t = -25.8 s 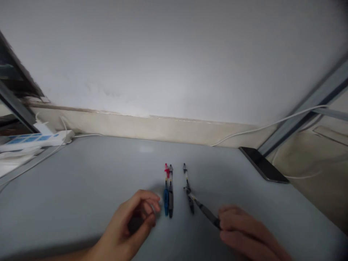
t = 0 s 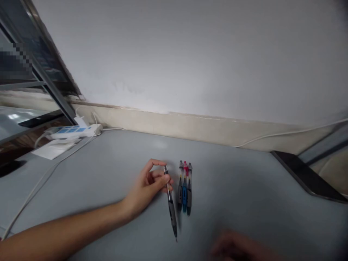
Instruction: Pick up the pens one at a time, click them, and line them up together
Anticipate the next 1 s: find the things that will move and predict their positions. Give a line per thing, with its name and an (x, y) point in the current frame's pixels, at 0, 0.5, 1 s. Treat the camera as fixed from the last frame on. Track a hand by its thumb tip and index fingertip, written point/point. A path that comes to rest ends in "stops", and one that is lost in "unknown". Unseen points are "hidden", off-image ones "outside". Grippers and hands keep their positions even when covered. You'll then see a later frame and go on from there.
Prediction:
black click pen: (171, 202) (169, 187) (176, 184)
left hand: (171, 175)/(165, 168) (171, 168)/(167, 155) (167, 187)/(174, 190)

